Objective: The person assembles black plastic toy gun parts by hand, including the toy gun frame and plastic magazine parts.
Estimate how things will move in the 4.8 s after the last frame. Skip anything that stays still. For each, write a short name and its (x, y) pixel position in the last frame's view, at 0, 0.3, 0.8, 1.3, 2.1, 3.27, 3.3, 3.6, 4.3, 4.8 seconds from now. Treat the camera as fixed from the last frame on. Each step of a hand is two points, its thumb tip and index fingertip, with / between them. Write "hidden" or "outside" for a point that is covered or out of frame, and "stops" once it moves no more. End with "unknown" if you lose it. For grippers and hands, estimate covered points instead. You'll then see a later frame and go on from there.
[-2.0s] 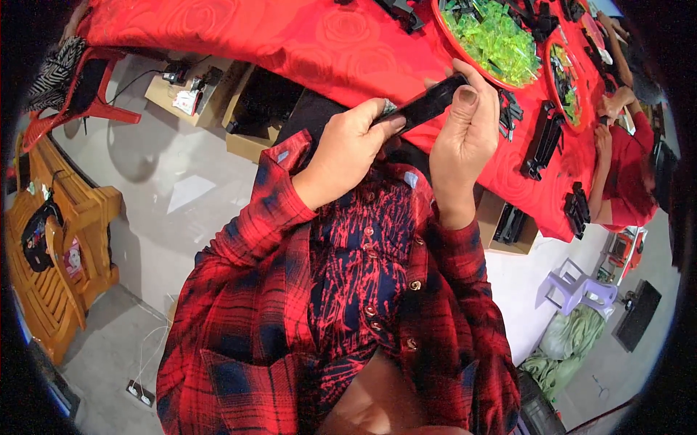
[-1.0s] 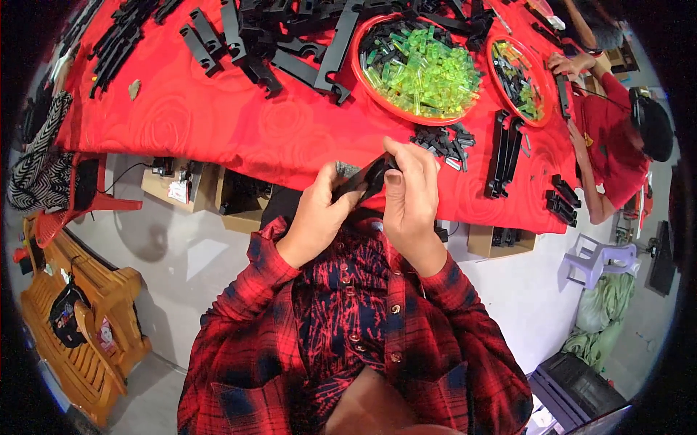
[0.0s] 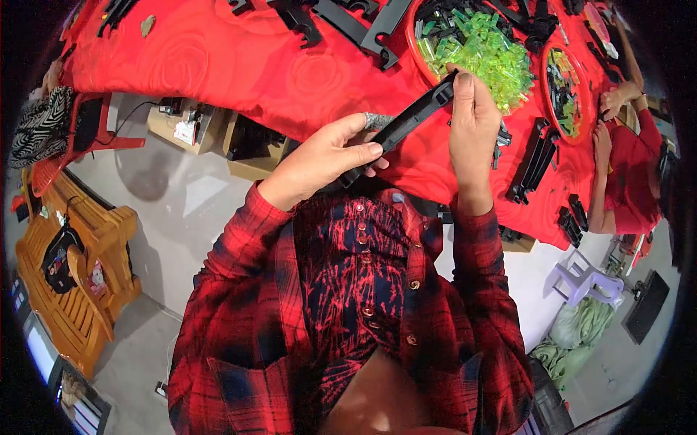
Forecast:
long black plastic toy gun part: (399, 128) (397, 129) (371, 115) (376, 114) (378, 118) (386, 118) stops
small translucent green plastic piece: hidden hidden hidden (463, 53) (401, 106) (399, 118) (399, 118) (399, 117) (424, 108) (404, 113)
left hand: (380, 148)/(390, 131) (379, 148)/(389, 130) (355, 130)/(348, 116) (362, 124)/(361, 106) (369, 121)/(362, 107) (377, 120)/(359, 106) stops
right hand: (463, 75)/(448, 70) (460, 74)/(447, 68) (475, 74)/(476, 59) (466, 66)/(461, 50) (400, 112)/(402, 99) (401, 122)/(399, 113) (401, 122)/(400, 113) (406, 120)/(400, 112) (423, 114)/(424, 103) (403, 118)/(405, 108)

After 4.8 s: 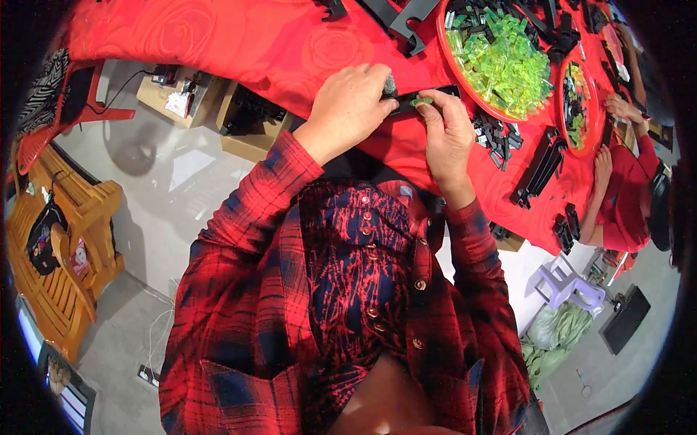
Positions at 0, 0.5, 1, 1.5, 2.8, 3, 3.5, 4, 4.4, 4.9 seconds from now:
long black plastic toy gun part: (403, 103) (403, 104) (402, 105) (384, 109) (397, 102) (407, 113) (394, 114) (390, 110) stops
small translucent green plastic piece: (421, 101) (419, 100) (428, 100) (422, 85) (479, 116) (434, 109) (424, 106) stops
left hand: (393, 103)/(378, 86) (394, 103)/(378, 86) (391, 103)/(378, 87) (376, 158)/(373, 164) (389, 109)/(381, 98) (391, 114)/(396, 102) (377, 133)/(380, 102) (378, 126)/(371, 104) stops
right hand: (420, 107)/(423, 97) (420, 106)/(422, 96) (420, 108)/(426, 96) (420, 89)/(425, 78) (481, 120)/(485, 109) (437, 113)/(444, 103) (423, 108)/(428, 101) (418, 110)/(424, 102) stops

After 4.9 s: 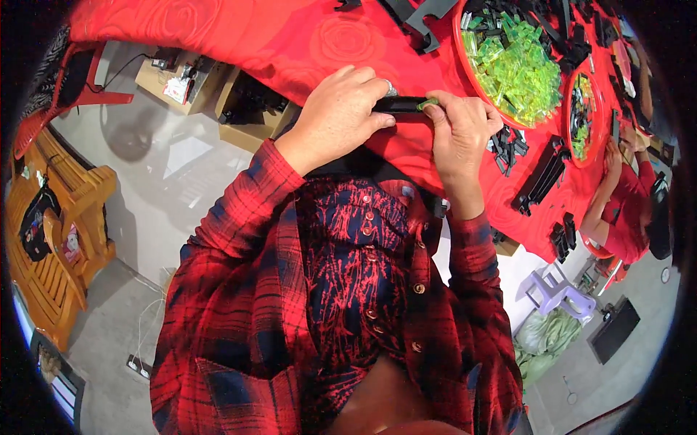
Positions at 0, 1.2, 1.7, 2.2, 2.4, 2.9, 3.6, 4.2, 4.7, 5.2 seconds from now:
long black plastic toy gun part: (400, 104) (399, 106) (401, 104) (398, 102) (395, 113) (414, 157) (398, 196) (395, 177) (389, 175) (388, 145)
small translucent green plastic piece: (428, 103) (429, 101) (428, 99) (519, 82) hidden hidden hidden hidden hidden hidden
left hand: (389, 121)/(379, 98) (390, 122)/(378, 100) (390, 119)/(382, 98) (380, 124)/(372, 98) (379, 131)/(374, 99) (392, 178)/(406, 143) (380, 216)/(404, 194) (386, 181)/(389, 174) (377, 158)/(399, 176) (378, 149)/(392, 139)
right hand: (428, 108)/(432, 98) (426, 103)/(433, 98) (426, 101)/(433, 93) (511, 84)/(514, 77) (509, 70)/(526, 65) (483, 110)/(467, 111) (455, 128)/(448, 130) (436, 136)/(438, 135) (458, 127)/(475, 106) (386, 172)/(408, 138)

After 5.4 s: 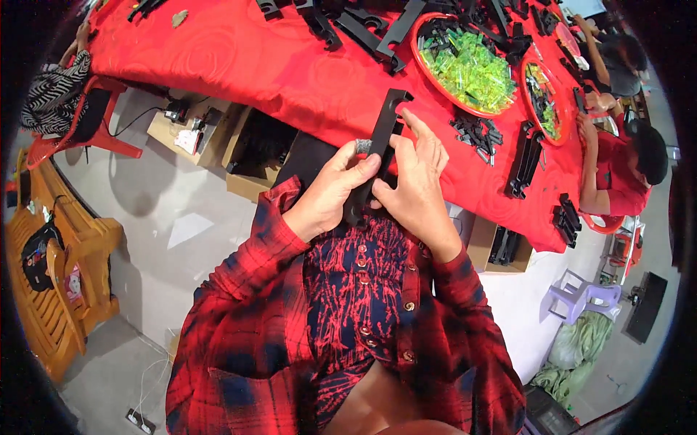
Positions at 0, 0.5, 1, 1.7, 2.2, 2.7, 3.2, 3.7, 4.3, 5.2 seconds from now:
long black plastic toy gun part: (377, 150) (380, 153) (381, 156) (385, 156) (384, 158) (380, 160) (380, 161) (234, 167) hidden hidden
left hand: (373, 155)/(383, 148) (371, 152)/(379, 153) (374, 157)/(379, 154) (370, 158)/(384, 163) (367, 157)/(381, 168) (363, 157)/(376, 166) (363, 158)/(375, 169) (219, 170)/(237, 176) (244, 188)/(240, 185) (254, 170)/(247, 170)

